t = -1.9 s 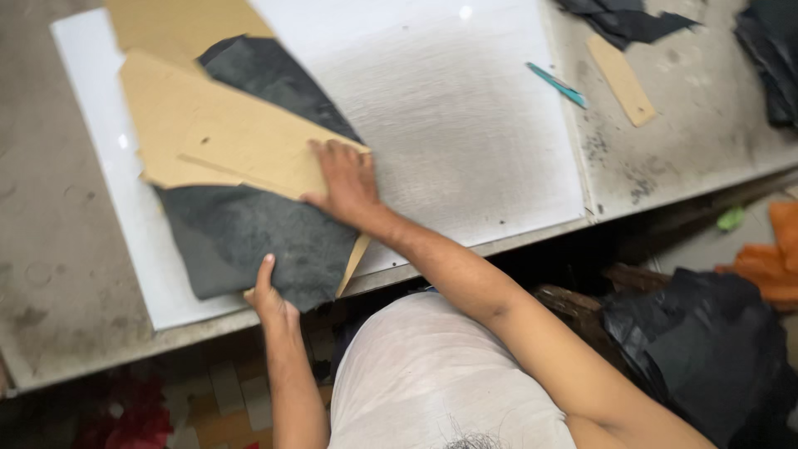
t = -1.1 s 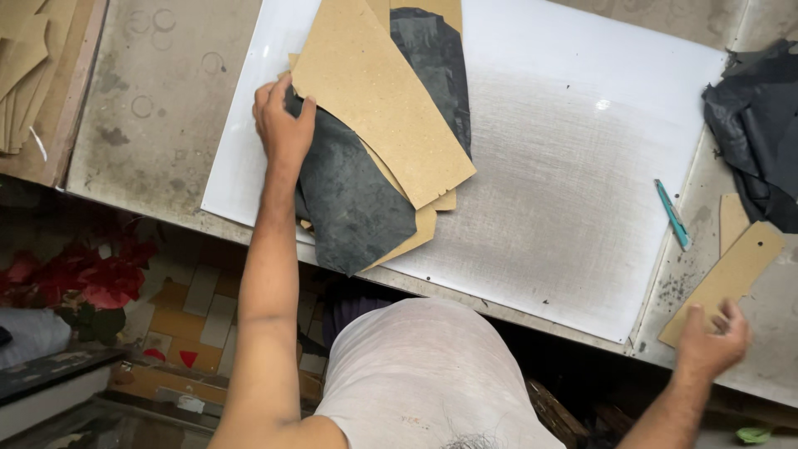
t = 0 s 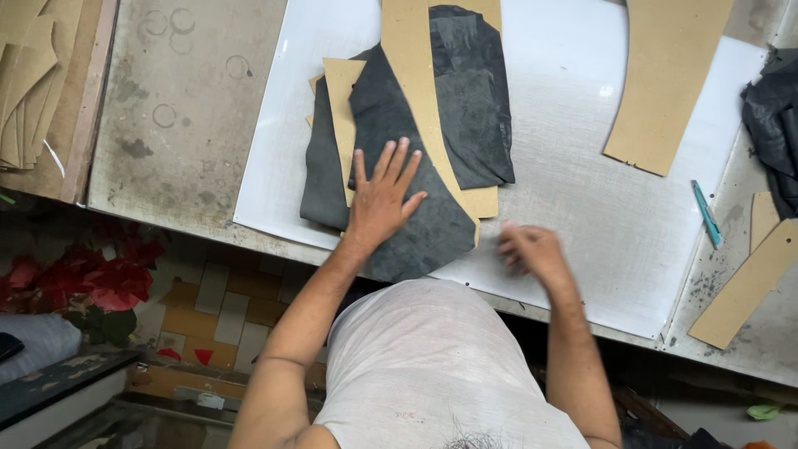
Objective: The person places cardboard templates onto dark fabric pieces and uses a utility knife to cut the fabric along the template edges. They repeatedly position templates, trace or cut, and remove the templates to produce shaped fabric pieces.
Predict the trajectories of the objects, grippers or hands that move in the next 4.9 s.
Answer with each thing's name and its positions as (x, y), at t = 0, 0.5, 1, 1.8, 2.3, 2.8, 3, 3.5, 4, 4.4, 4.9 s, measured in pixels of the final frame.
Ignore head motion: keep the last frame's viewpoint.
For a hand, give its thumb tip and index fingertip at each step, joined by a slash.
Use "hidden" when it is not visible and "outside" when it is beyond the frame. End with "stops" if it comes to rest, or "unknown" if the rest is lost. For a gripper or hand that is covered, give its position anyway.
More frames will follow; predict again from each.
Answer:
long dark fabric panel with matching template: (405, 175) (501, 173) (651, 144) (613, 93) (588, 94) (110, 19) stops
folded dark fabric sleeve pieces: (474, 100) (474, 100) (422, 91) (390, 178) (390, 178) (390, 178) (390, 178) (418, 154) (370, 153) (182, 174) (192, 147)
long cardboard sleeve template: (474, 10) (474, 10) outside (276, 52) (276, 52) (276, 52) (276, 52) (322, 68) (403, 114) (395, 122) (427, 91)
left hand: (426, 196)/(418, 152) (360, 106)/(357, 80) outside/(373, 6) (335, 144)/(381, 127) (405, 35)/(394, 17) outside (362, 135)/(356, 122) (364, 156)/(353, 124) (352, 169)/(342, 146) (168, 163)/(148, 130) (184, 225)/(172, 212)
right hand: (509, 226)/(505, 243) (551, 225)/(546, 207) (662, 266)/(660, 223) (600, 207)/(598, 161) (614, 176)/(630, 127) (677, 93)/(687, 71) (546, 214)/(540, 224) (489, 210)/(488, 222) (416, 232)/(419, 203) (511, 216)/(549, 184) (572, 125)/(572, 113)

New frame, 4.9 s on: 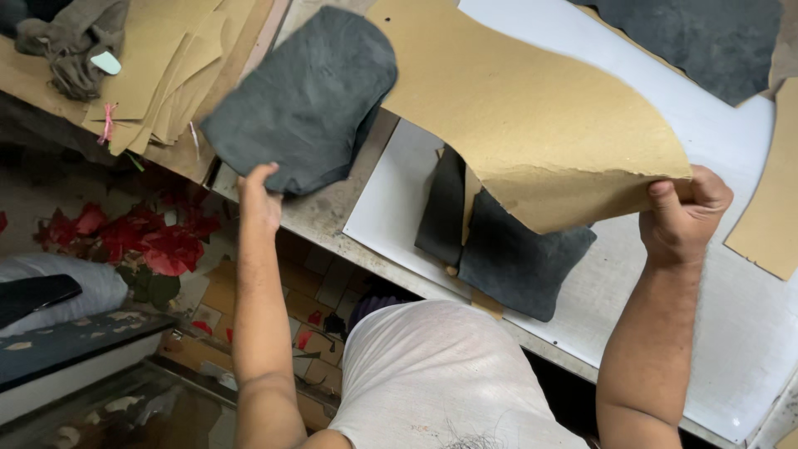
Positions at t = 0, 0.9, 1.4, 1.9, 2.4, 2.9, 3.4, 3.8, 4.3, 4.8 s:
folded dark fabric sleeve pieces: (303, 102) (187, 189) (220, 211) (306, 145) (340, 130) (311, 84) (320, 128) stops
long cardboard sleeve template: (530, 118) (449, 28) outside stops
pale tailor's chalk: (106, 62) (106, 62) (106, 62) (106, 62) (106, 62) (106, 62) (106, 62) (97, 76) outside hidden
left hand: (273, 163)/(263, 150) (155, 214)/(119, 182) (168, 193)/(163, 164) (239, 193)/(233, 181) (294, 211)/(295, 204) (233, 188)/(259, 173) (164, 104)/(163, 96) (104, 80)/(92, 88) outside unknown
right hand: (656, 186)/(658, 176) (471, 50)/(482, 25) (374, 12)/outside (416, 138)/(411, 127) (352, 119)/(318, 144) outside (573, 192)/(562, 190) (622, 244)/(617, 246) (615, 254)/(616, 252) (630, 260)/(639, 254)

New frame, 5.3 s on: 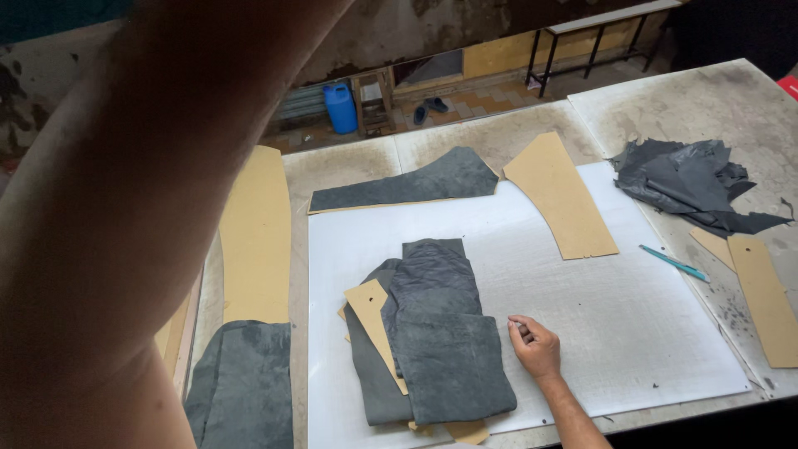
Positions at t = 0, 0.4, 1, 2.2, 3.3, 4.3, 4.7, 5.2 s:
dark fabric bundle with orange marking: (446, 334) (446, 334) (456, 308) (485, 265) (569, 322) (669, 345) (712, 361) (655, 288)
folded dark gray fabric pieces: (374, 368) (374, 368) (374, 368) (374, 368) (409, 305) (432, 290) (499, 274) (434, 307)
cardboard yoke template with hole: (372, 318) (372, 318) (372, 318) (407, 332) (389, 324) (434, 304) (469, 316) (529, 335)
left hand: (282, 91)/(278, 82) (403, 207)/(401, 201) (436, 361)/(432, 340) (403, 349)/(393, 330) (407, 342)/(367, 316) (436, 344)/(419, 336) (452, 226)/(452, 227) (379, 333)/(382, 335)
right hand: (511, 326)/(510, 320) (535, 336)/(535, 332) (492, 327)/(486, 318) (512, 254)/(511, 256) (623, 325)/(622, 318) (717, 321)/(698, 302) (752, 340)/(735, 322) (656, 275)/(642, 268)

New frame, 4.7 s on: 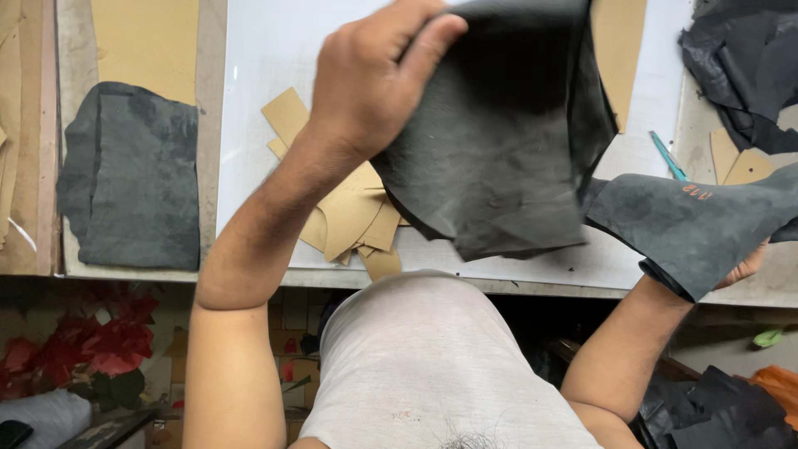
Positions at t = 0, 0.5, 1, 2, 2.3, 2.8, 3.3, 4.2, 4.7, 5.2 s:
dark fabric bundle with orange marking: (686, 224) (685, 145) (367, 133) (381, 131) (344, 97) (351, 148) (383, 128) (322, 158) (130, 116) outside
folded dark gray fabric pieces: (499, 137) (393, 136) (309, 129) (309, 129) (354, 188) (298, 122) (307, 152) hidden hidden hidden
cardboard yoke template with hole: (447, 167) (513, 204) stops
left hand: (439, 41)/(438, 38) (320, 165)/(323, 167) (309, 183)/(288, 163) (345, 160)/(337, 146) (285, 155)/(260, 126) (306, 161)/(304, 153) (395, 101)/(403, 78) (321, 171)/(297, 160) (265, 72)/(284, 62) outside
right hand: (747, 215)/(741, 193) (704, 140)/(688, 124) (376, 211)/(372, 163) (402, 201)/(411, 164) (414, 182)/(421, 144) (397, 179)/(397, 145) (484, 155)/(482, 119) (439, 191)/(449, 155) (447, 179)/(462, 153) (429, 177)/(445, 157)

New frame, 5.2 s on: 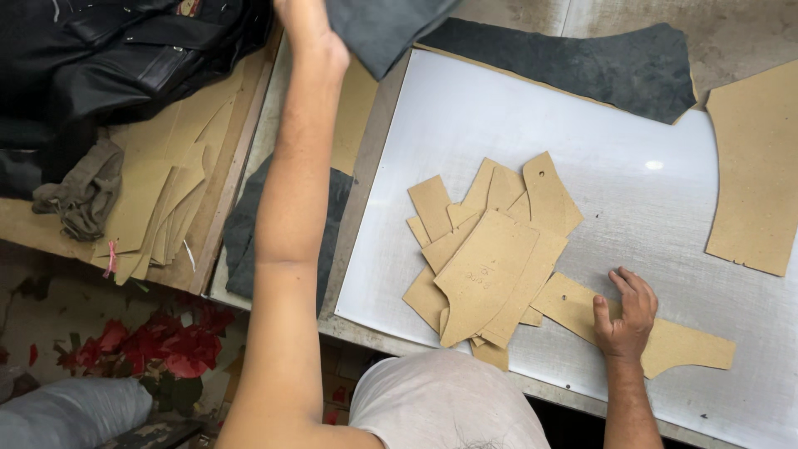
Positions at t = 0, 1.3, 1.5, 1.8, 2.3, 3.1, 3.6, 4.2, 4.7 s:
dark fabric bundle with orange marking: (387, 27) (433, 190) stops
cardboard yoke template with hole: (636, 331) (660, 336) (749, 332) outside outside stops
pointed curved cardboard template: (484, 274) (484, 274) (487, 262) (583, 264) (695, 309) outside outside stops
tapered four-sided cardboard template: (526, 287) (526, 287) (526, 287) (526, 287) (526, 287) (533, 282) (638, 301) outside outside
curved cardboard collar template: (546, 193) (546, 193) (546, 193) (546, 193) (546, 193) (546, 193) (546, 193) (575, 255) (742, 394)
left hand: outside (526, 330)/(506, 271) (532, 333)/(506, 272) (590, 343)/(589, 268) (559, 323)/(569, 293) (537, 346)/(501, 297) (559, 340)/(565, 301) (571, 359)/(557, 328) (638, 377)/(646, 372)
right hand: (596, 292)/(611, 276) (667, 366)/(701, 345) outside outside (751, 342)/(731, 330) (769, 275)/(789, 255) (724, 319)/(701, 304) (667, 354)/(662, 321) outside

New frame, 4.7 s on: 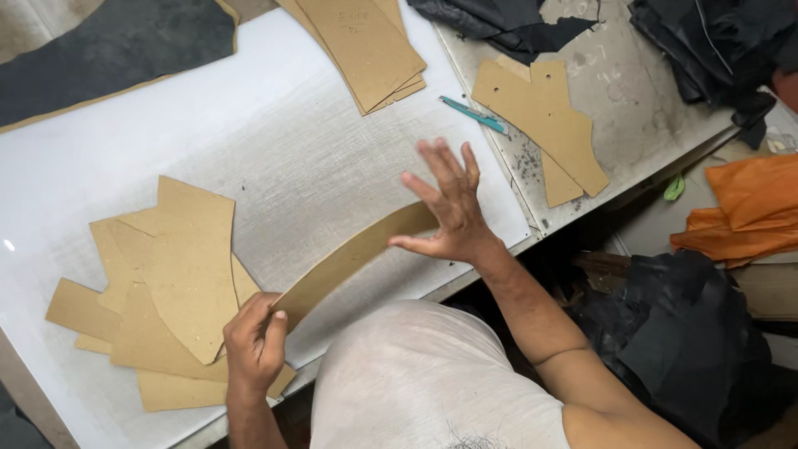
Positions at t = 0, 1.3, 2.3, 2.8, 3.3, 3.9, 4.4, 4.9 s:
curved cardboard collar template: (349, 259) (559, 165) stops
cardboard template with pointed tail: (143, 334) (143, 334) (246, 261) (277, 110) (262, 112) stops
rectangular cardboard template: hidden hidden (176, 332) (216, 322) (240, 272) (348, 58) (350, 73) (350, 73)
cardboard template with taped corner: hidden hidden hidden (199, 270) (189, 278) (178, 288) (232, 262) (138, 232)
long narrow cardboard strip: (80, 309) (80, 309) (80, 309) (80, 309) (80, 309) (80, 309) (80, 309) (153, 360)
left hand: (283, 312)/(289, 301) (127, 193)/(124, 182) (245, 295)/(217, 274) (190, 336)/(128, 331) (161, 317)/(136, 304) (217, 309)/(137, 326) (197, 301)/(201, 286) (234, 356)/(181, 365)
right hand: (392, 235)/(406, 177) (404, 228)/(398, 224) (306, 282)/(299, 243) (297, 159)/(296, 152) (300, 261)/(294, 253) (401, 98)/(405, 83) (323, 231)/(312, 208) (184, 236)/(186, 227)

